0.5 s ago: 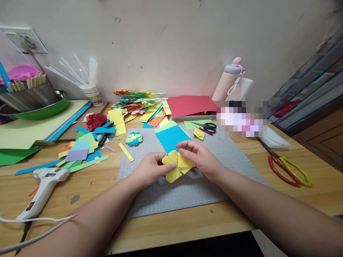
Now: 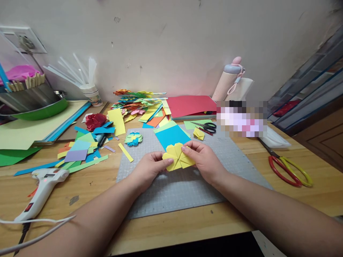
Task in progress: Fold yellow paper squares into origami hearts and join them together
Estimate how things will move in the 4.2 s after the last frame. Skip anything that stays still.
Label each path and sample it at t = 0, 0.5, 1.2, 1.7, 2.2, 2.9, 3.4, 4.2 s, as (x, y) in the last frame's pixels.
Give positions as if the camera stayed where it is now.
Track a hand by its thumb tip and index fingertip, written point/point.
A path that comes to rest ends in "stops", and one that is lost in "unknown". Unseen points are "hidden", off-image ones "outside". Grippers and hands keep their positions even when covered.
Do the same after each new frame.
yellow origami heart flower: (177, 157) (178, 158) (178, 158) (171, 153) (172, 154) stops
left hand: (176, 160)/(176, 161) (177, 160)/(174, 165) (176, 159)/(173, 165) (169, 152)/(170, 154) (172, 154)/(170, 156) (169, 153)/(170, 154) (170, 153)/(172, 154) (171, 155)/(172, 157)
right hand: (181, 147)/(184, 151) (181, 148)/(185, 152) (181, 149)/(184, 154) (178, 151)/(178, 151) (178, 153)/(182, 157) (176, 154)/(181, 158) (177, 155)/(183, 159) (176, 158)/(178, 159)

